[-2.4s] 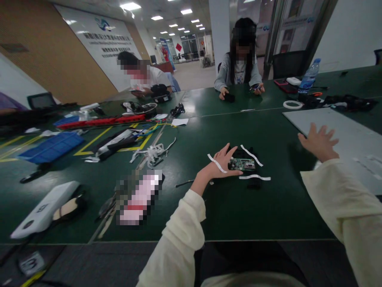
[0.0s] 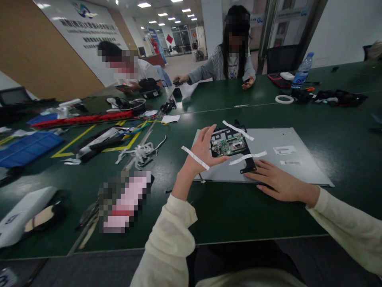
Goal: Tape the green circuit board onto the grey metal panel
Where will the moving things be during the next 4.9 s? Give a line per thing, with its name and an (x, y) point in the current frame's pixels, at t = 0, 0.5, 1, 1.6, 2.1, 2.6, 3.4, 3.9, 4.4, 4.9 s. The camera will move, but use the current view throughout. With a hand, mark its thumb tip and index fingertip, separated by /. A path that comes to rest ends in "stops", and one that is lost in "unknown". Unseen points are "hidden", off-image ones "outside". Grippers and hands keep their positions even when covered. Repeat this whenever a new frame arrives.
green circuit board in black bracket: (228, 145) (232, 149) (237, 158) (238, 158) (238, 160) (238, 160) (238, 160) (241, 159) (245, 160) (245, 160)
grey metal panel: (257, 155) (239, 165) stops
white tape strip: (195, 158) (201, 160) (212, 165) (214, 166) (204, 168) (171, 215) (212, 160) (217, 162) (220, 159) (226, 157)
white tape strip: (238, 130) (240, 137) (243, 148) (244, 149) (245, 149) (245, 149) (245, 149) (245, 150) (249, 152) (249, 152)
white tape strip: (248, 157) (250, 160) (252, 169) stops
left hand: (229, 160)/(217, 125) (232, 163)/(221, 131) (239, 170)/(228, 141) (241, 170)/(229, 141) (230, 171)/(219, 147) (198, 199)/(192, 182) (235, 166)/(228, 143) (241, 170)/(234, 147) (241, 153)/(238, 144) (242, 152)/(242, 145)
right hand: (259, 187)/(245, 176) (255, 204)/(237, 189) (266, 202)/(250, 198) (260, 153)/(256, 143) stops

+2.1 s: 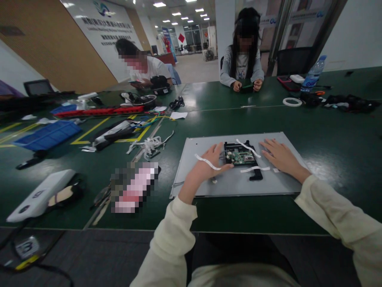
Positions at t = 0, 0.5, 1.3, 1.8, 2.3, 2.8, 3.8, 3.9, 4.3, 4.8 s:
green circuit board in black bracket: (240, 156) (240, 156) (240, 156) (244, 155) (249, 154) stops
white tape strip: (208, 162) (174, 202) (216, 154) (220, 158) (223, 155) (230, 154) stops
left hand: (232, 167)/(223, 143) (200, 190)/(196, 174) (238, 162)/(232, 140) (243, 167)/(238, 145) (244, 150)/(242, 142) (246, 150)/(246, 143) (244, 150)/(244, 147) stops
right hand: (264, 152)/(261, 144) (265, 154)/(262, 144) (265, 153)/(262, 144) (264, 153)/(261, 144) (264, 153)/(261, 144) (264, 154)/(261, 144) (260, 154)/(256, 153) (261, 154)/(255, 153) (264, 155)/(258, 156) (261, 153)/(255, 148)

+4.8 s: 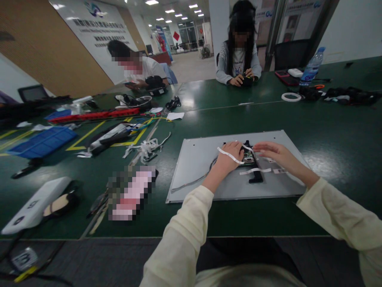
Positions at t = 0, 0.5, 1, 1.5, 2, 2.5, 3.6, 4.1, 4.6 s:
white tape strip: (230, 156) (230, 157) (228, 159) (229, 160) (229, 161) (225, 158) (225, 160) (223, 162) (230, 168)
left hand: (243, 151)/(243, 146) (242, 150)/(246, 144) (249, 153)/(250, 148) (248, 153)/(250, 148) (247, 153)/(249, 148) (246, 148)/(250, 142) (258, 166)/(255, 175) (248, 168)/(246, 176) (248, 168)/(243, 174)
right hand: (260, 153)/(254, 147) (257, 155)/(249, 150) (262, 155)/(258, 155) (260, 169)/(260, 169) (261, 169)/(262, 170) (262, 162)/(263, 165) (265, 167)/(260, 165) (263, 166)/(263, 163) (264, 165)/(264, 165)

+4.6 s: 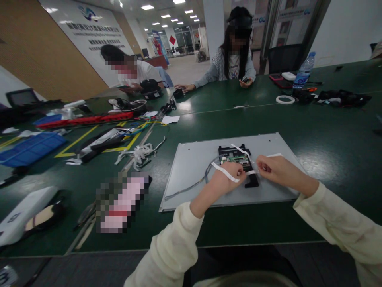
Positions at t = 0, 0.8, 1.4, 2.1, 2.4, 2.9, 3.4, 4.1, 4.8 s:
white tape strip: (226, 173) (234, 180) (228, 174) (216, 147) (210, 155) (208, 161) (206, 165) (204, 169) (205, 173)
left hand: (244, 173)/(239, 180) (243, 176)/(238, 178) (240, 170)/(238, 171) (211, 157)/(209, 161) (208, 167)/(203, 170) (203, 168)/(204, 171) (202, 168)/(204, 170) (202, 167)/(202, 167) (203, 162)/(202, 167)
right hand: (260, 170)/(260, 169) (265, 169)/(266, 169) (256, 184)/(250, 168) (231, 165)/(222, 161) (221, 165)/(214, 160) (218, 170)/(211, 167) (214, 177)/(209, 173) (210, 182)/(205, 178) (208, 204)/(205, 188)

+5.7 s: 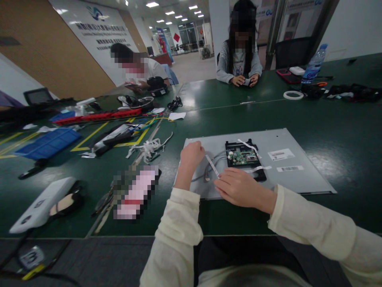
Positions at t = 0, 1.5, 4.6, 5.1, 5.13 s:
green circuit board in black bracket: (242, 157) (242, 157) hidden (337, 124) (335, 123)
grey metal panel: (246, 163) (294, 153) (332, 136) stops
white tape strip: (213, 166) (254, 128) hidden (311, 118) (311, 118)
white tape strip: (260, 168) (260, 168) hidden (331, 138) (330, 138)
left hand: (200, 148)/(200, 150) (204, 145)/(203, 149) (210, 151)/(209, 153) stops
right hand: (218, 191)/(217, 189) (244, 146)/(237, 141) unknown

